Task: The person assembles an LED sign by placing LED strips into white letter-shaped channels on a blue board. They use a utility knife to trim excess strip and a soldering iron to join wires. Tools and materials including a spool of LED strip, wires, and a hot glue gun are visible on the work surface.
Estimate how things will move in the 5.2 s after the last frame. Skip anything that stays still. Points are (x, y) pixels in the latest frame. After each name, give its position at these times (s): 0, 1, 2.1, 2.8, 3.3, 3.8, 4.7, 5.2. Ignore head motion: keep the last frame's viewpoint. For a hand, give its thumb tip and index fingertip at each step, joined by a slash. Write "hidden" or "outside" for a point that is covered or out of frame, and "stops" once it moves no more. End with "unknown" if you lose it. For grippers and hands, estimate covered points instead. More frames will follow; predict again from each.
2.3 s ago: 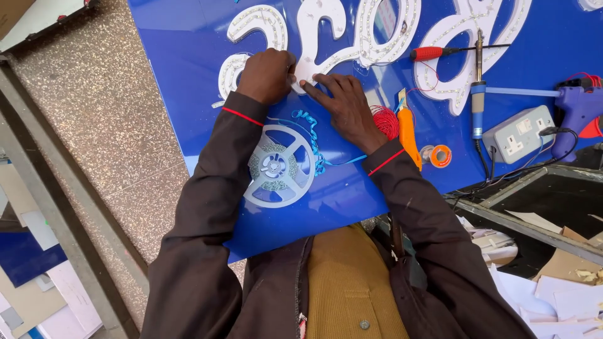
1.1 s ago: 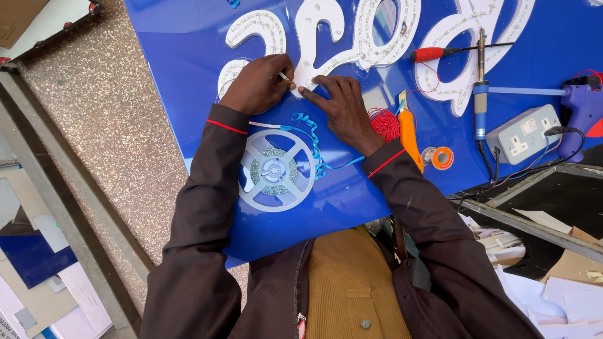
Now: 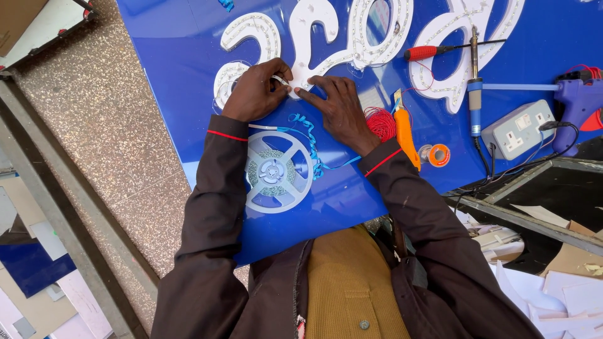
white LED strip: (281, 81) (278, 80) (292, 81) (283, 75) (294, 76) (297, 71) (303, 60) (300, 55)
left hand: (288, 87)/(289, 81) (287, 84)/(289, 81) (284, 77)/(293, 74) (280, 70)/(279, 71) (299, 70)/(298, 69) (298, 64)/(289, 50) (311, 50)/(301, 41) (309, 41)/(293, 35)
right hand: (319, 97)/(297, 87) (317, 100)/(297, 89) (319, 95)/(296, 88) (316, 101)/(292, 89) (314, 101)/(293, 95) (314, 106)/(294, 95) (312, 110)/(294, 102) (315, 97)/(298, 72)

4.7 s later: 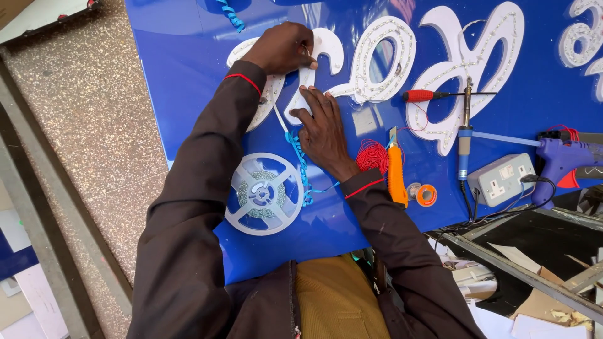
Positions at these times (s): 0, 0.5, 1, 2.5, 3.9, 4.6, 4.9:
white LED strip: (307, 75) (305, 70) (304, 59) (333, 76) (328, 36) (323, 40) (323, 38)
curly blue backing tape: (302, 167) (302, 167) (302, 167) (316, 138) (333, 119) (338, 119) (337, 116)
left hand: (316, 67)/(307, 57) (314, 58)/(300, 51) (312, 52)/(306, 44) (304, 57)/(312, 35) (305, 58)/(311, 44) (298, 50)/(308, 52) (296, 48)/(308, 34)
right hand: (311, 124)/(294, 115) (314, 112)/(301, 86) (321, 96)/(305, 77) (334, 41)/(334, 19) (324, 38)/(324, 34) (328, 33)/(326, 38) (328, 32)/(328, 36)

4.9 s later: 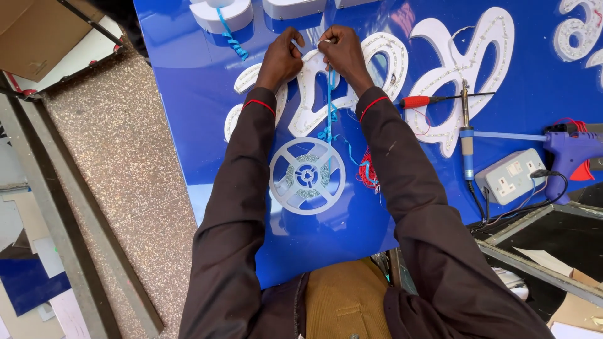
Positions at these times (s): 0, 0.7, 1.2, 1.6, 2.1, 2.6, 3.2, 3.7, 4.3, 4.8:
white LED strip: (316, 49) (325, 56) (336, 54) (342, 42) (311, 55) (329, 50) (331, 66) (315, 59) (317, 59) (343, 62)
curly blue backing tape: (331, 115) (333, 123) (355, 125) (374, 116) (364, 149) (365, 119) (371, 129) (354, 126) (355, 117) (368, 106)
left hand: (292, 61)/(302, 46) (309, 60)/(301, 64) (311, 57)/(306, 60) (314, 58)/(307, 60) (298, 65)/(310, 63) (305, 62)/(316, 59) (304, 62)/(317, 69) (314, 56)/(312, 55) (317, 56)/(314, 64) (314, 57)/(322, 64)
right hand: (319, 43)/(320, 46) (333, 61)/(327, 52) (357, 51)/(353, 55) (389, 59)/(390, 42) (319, 56)/(309, 55) (334, 35)/(336, 36) (347, 60)/(344, 66) (324, 66)/(308, 45) (315, 60)/(318, 62) (377, 59)/(383, 58)

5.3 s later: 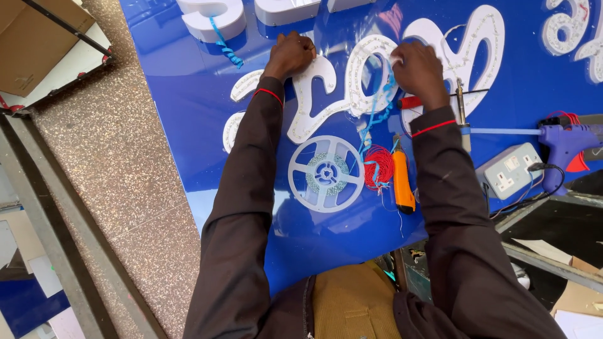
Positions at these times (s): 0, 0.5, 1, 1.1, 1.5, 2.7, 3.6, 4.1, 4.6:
white LED strip: (351, 53) (311, 59) (315, 61) (314, 59) (313, 59) (309, 56) (327, 59) (323, 60) (326, 64)
curly blue backing tape: (380, 108) (356, 129) (356, 129) (356, 129) (356, 129) (356, 129) (363, 115) (361, 119) (362, 123)
left hand: (308, 50)/(312, 60) (302, 56)/(308, 63) (302, 57)/(310, 64) (300, 56)/(311, 47) (298, 56)/(312, 59) (305, 53)/(306, 55) stops
right hand: (398, 62)/(393, 57) (317, 67)/(312, 56) (323, 63)/(320, 57) (324, 61)/(323, 56) (322, 62)/(321, 60) (324, 63)/(310, 53) (335, 54)/(337, 78) (331, 64)/(338, 69) (335, 70)/(332, 55)

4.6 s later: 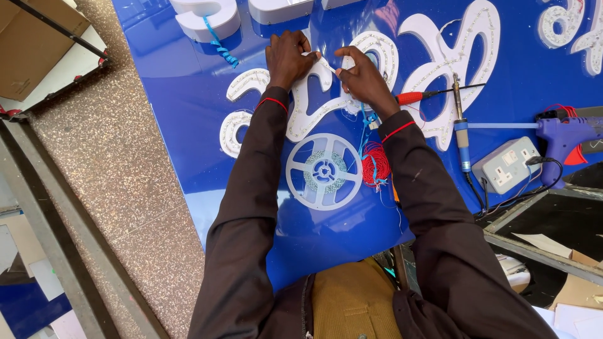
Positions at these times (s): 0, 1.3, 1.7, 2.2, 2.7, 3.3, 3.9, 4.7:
white LED strip: (328, 64) (325, 73) (329, 80) (331, 117) (325, 127) (300, 84) (300, 68) (304, 60)
curly blue backing tape: (366, 122) (368, 117) (363, 145) (344, 169) (343, 186) (343, 152) stops
left hand: (317, 52)/(306, 52) (323, 60)/(303, 48) (324, 57)/(302, 44) (328, 83)/(328, 98) (312, 90)/(315, 87) (297, 73)/(302, 70) (293, 66)/(298, 59) (303, 58)/(305, 58)
right hand: (338, 70)/(334, 55) (325, 89)/(325, 73) (338, 111)/(338, 92) (338, 140)/(321, 127) (344, 169)/(335, 160) (368, 121)/(360, 114) (308, 62)/(305, 65) (314, 64)/(305, 61)

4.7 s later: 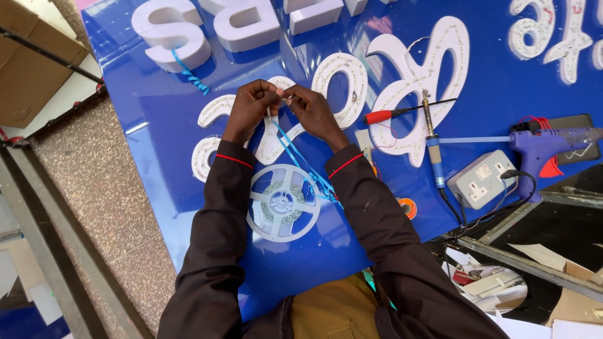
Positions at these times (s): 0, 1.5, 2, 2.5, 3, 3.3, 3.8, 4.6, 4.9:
white LED strip: (280, 96) (300, 108) (302, 103) (303, 103) (298, 108) (292, 110) (290, 109) (299, 102) (304, 102)
left hand: (278, 94)/(281, 94) (300, 119)/(298, 119) (306, 112)/(302, 114) (305, 110)/(304, 111) (300, 114)/(300, 119) (293, 110)/(289, 119) (291, 110)/(286, 113) (294, 107)/(294, 103) (303, 105)/(295, 80)
right hand: (290, 99)/(281, 97) (305, 97)/(291, 102) (294, 86)/(292, 88) (292, 86)/(289, 88) (290, 89)/(290, 88) (295, 91)/(294, 92) (303, 94)/(300, 99) (302, 107)/(304, 101) (312, 105)/(305, 101)

